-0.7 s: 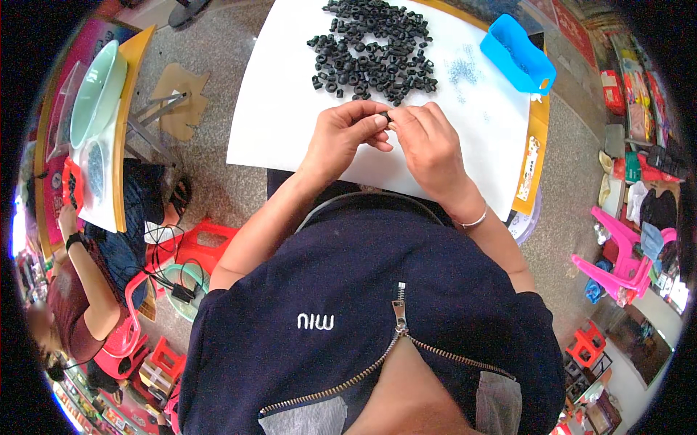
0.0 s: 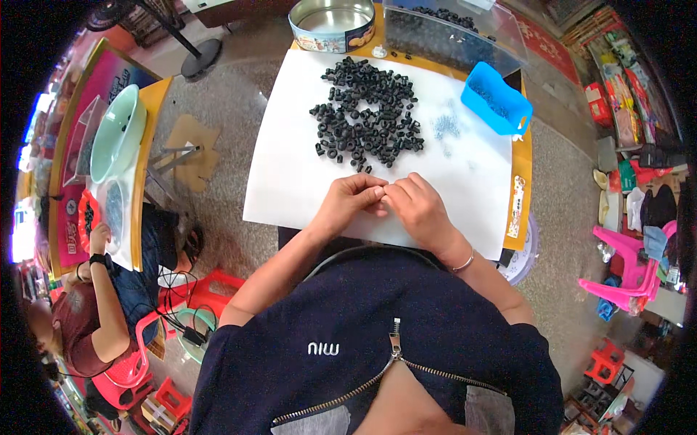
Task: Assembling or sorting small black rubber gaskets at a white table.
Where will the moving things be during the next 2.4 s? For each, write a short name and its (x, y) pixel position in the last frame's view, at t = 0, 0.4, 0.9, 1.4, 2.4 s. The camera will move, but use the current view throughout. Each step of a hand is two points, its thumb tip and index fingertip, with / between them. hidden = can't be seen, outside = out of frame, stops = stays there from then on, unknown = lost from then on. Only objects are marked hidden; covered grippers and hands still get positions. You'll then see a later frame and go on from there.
left hand: (380, 190)/(385, 187) (384, 198)/(392, 199) (396, 177)/(406, 191) (372, 157)/(393, 163) (336, 155)/(352, 152)
right hand: (392, 200)/(393, 196) (391, 208)/(397, 204) (393, 173)/(379, 172) (416, 139)/(411, 129) (365, 101)/(364, 92)

